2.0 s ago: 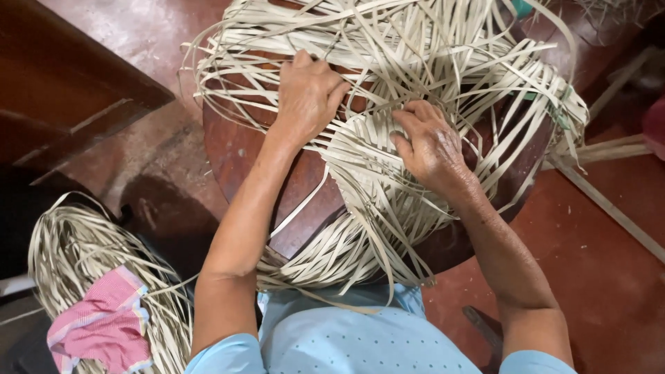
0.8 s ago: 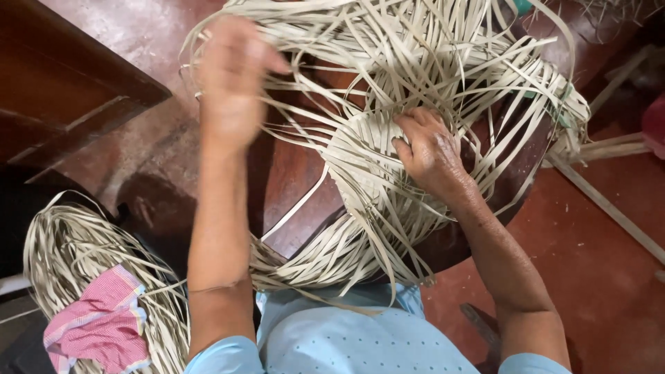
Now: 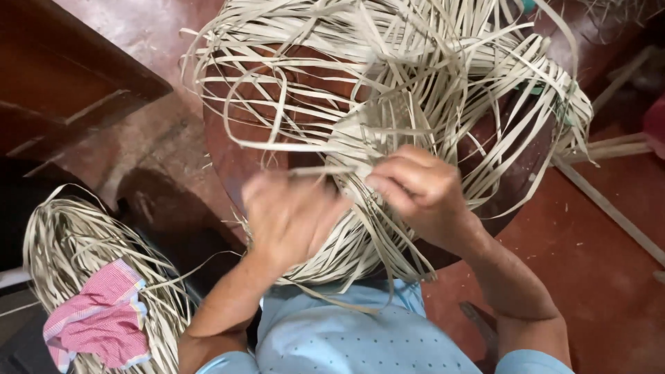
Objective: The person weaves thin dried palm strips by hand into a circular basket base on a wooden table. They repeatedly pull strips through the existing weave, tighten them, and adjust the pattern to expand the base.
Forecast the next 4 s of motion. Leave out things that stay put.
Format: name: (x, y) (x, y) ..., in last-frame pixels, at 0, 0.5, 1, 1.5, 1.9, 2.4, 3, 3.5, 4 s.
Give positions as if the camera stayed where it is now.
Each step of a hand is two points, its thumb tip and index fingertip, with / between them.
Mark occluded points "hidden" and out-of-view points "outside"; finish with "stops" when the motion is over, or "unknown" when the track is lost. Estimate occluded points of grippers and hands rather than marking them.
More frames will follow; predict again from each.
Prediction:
pair of long dried palm strips: (322, 169) (285, 215) (254, 168) (306, 190) (345, 179) (343, 179) (344, 192) (345, 246) (86, 164)
left hand: (353, 204)/(342, 191) (172, 185)/(201, 197) (58, 132)/(73, 124) (256, 152)/(275, 151) (305, 160)/(343, 180) (323, 186)/(328, 198) (320, 218)/(328, 181) (352, 284)/(366, 202) (13, 215)/(24, 218)
right hand: (368, 183)/(367, 183) (384, 242)/(380, 246) (487, 199)/(489, 199) (443, 190)/(441, 193) (422, 200)/(426, 202) (417, 173)/(421, 181) (421, 169)/(428, 185) (385, 257)/(390, 263) (401, 187)/(383, 163)

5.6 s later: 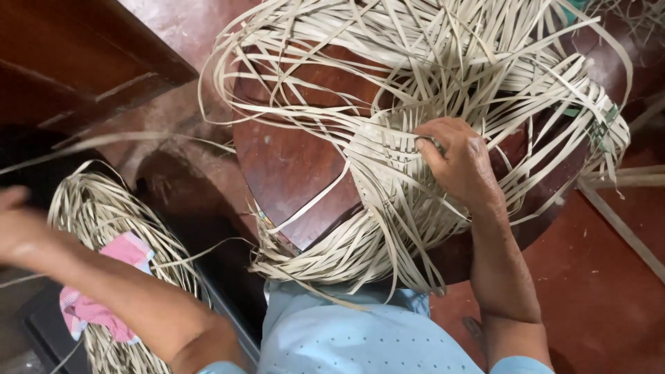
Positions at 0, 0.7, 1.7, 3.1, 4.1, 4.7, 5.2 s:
woven palm basket base with loose strip ends: (401, 158) (411, 160) (399, 163) (415, 181) (407, 170) stops
pair of long dried palm strips: hidden hidden hidden hidden (343, 38) (211, 87) (354, 169)
left hand: (15, 202)/(16, 186) (339, 80)/(343, 88) (173, 73)/(183, 91) (376, 112)/(364, 123) (369, 67)/(379, 65) (155, 29)/(193, 58) (344, 178)/(338, 179)
right hand: (421, 142)/(416, 132) (426, 141)/(419, 142) (414, 145)/(413, 135) (400, 121)/(394, 127) (448, 51)/(446, 36) (447, 44)/(452, 14) (380, 166)/(375, 167)

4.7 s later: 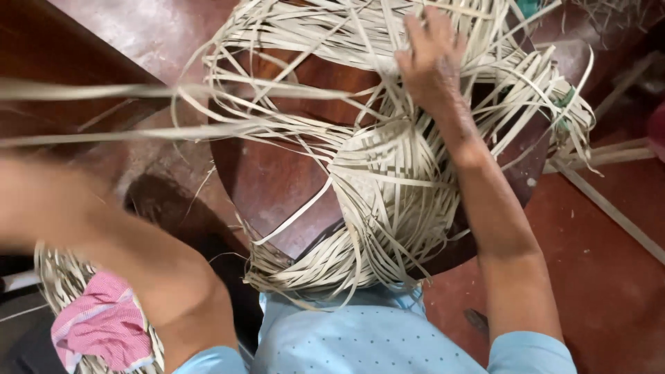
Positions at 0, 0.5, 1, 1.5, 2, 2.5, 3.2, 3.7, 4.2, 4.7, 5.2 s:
pair of long dried palm strips: (166, 112) (323, 176) (223, 182) (286, 157) (325, 194) (321, 77) (275, 144) (284, 151) (309, 160) (275, 170) (272, 80)
left hand: (102, 63)/(144, 86) (313, 186)/(307, 187) (134, 262)/(122, 236) (205, 142)/(223, 146) (353, 194)/(346, 186) (255, 185)/(238, 147) (212, 117)/(229, 124) (182, 122)/(193, 138) (323, 139)/(323, 157) (157, 130)/(160, 137) (142, 172)/(116, 179)
right hand: (404, 46)/(404, 18) (349, 170)/(344, 171) (448, 115)/(442, 124) (477, 175)/(480, 189) (371, 208)/(366, 194) (438, 185)/(450, 214) (479, 190)/(485, 202) (568, 187)/(564, 180) (356, 193)/(352, 202) (445, 217)/(442, 220) (366, 107)/(347, 125)

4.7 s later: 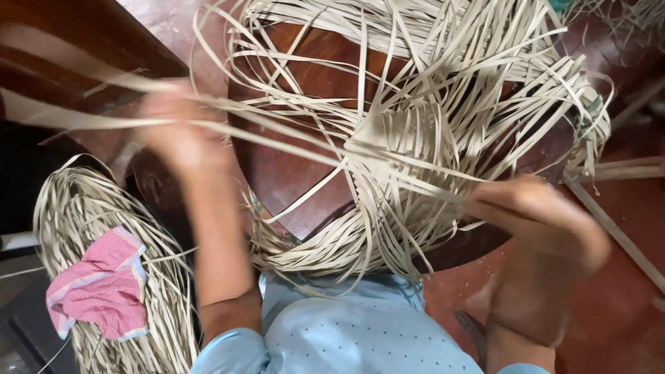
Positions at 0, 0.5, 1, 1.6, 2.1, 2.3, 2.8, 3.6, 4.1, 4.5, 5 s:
woven palm basket base with loose strip ends: (399, 157) (399, 157) (399, 157) (399, 157) (399, 157) (399, 157) (403, 155) (403, 160) (404, 161) (407, 159) (413, 154)
pair of long dried palm strips: (301, 143) (319, 44) (357, 126) (349, 121) (357, 71) (367, 78) (389, 88) (389, 80) (369, 67) (364, 59) (343, 60)
left hand: (182, 92)/(185, 99) (169, 129)/(146, 131) (357, 175)/(355, 181) (319, 154)/(320, 163) (315, 137)/(321, 140) (322, 138)/(325, 140) (345, 139)/(346, 138) (347, 136)/(342, 146) (359, 130)/(353, 142) (367, 127)/(361, 151) (368, 125)/(347, 159)
right hand: (471, 205)/(466, 209) (411, 83)/(389, 99) (357, 59)/(340, 81) (375, 94)/(374, 105) (364, 114)/(361, 88) (371, 110)/(369, 100) (380, 163)/(379, 156) (386, 143)/(386, 151) (376, 135)/(361, 123) (368, 152)/(373, 145) (609, 136)/(609, 129)

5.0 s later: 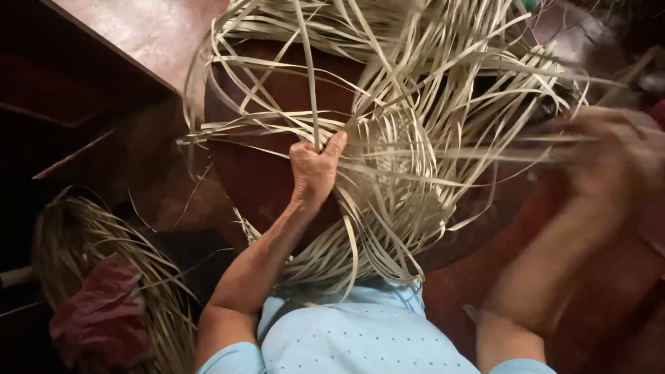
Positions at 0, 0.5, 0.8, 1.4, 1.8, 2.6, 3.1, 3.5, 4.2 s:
woven palm basket base with loose strip ends: (389, 159) (384, 163) (378, 162) (379, 157) (382, 165) (376, 168) (377, 162) stops
pair of long dried palm strips: (311, 73) (331, 72) hidden hidden hidden hidden hidden hidden hidden
left hand: (344, 133)/(326, 169) (351, 136)/(344, 159) (344, 140)/(335, 149) (314, 156)/(315, 162) (324, 151)/(320, 148) (320, 147)/(321, 151) (317, 143)/(317, 143) (326, 147)/(327, 151) (324, 143)/(325, 148)
right hand: (584, 122)/(583, 115) (377, 136)/(362, 132) (326, 132)/(331, 128) outside/(515, 11) (377, 117)/(373, 120) (321, 145)/(322, 145) (317, 140)/(317, 139) (326, 152)/(326, 152) (340, 158)/(358, 161)

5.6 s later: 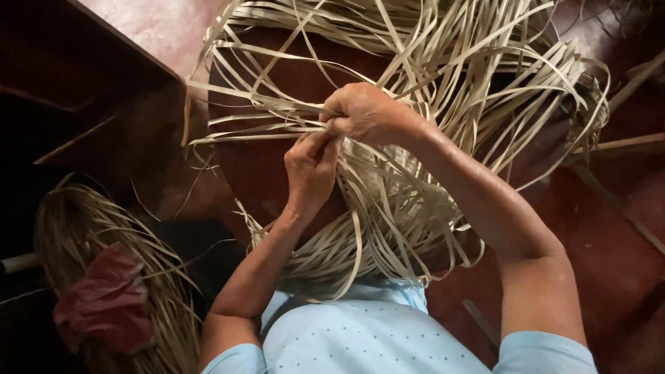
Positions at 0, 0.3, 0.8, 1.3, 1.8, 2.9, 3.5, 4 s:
left hand: (337, 138)/(340, 142) (334, 137)/(339, 145) (344, 138)/(346, 148) (337, 138)/(332, 153) (351, 137)/(329, 158) (352, 132)/(353, 137) (349, 130)/(347, 138) (352, 121)/(342, 154)
right hand: (330, 132)/(332, 133) (347, 159)/(358, 154) (359, 152)/(376, 155) (364, 147)/(367, 163) (338, 127)/(328, 124) (360, 146)/(370, 152) (360, 131)/(356, 144) (368, 106)/(376, 120)

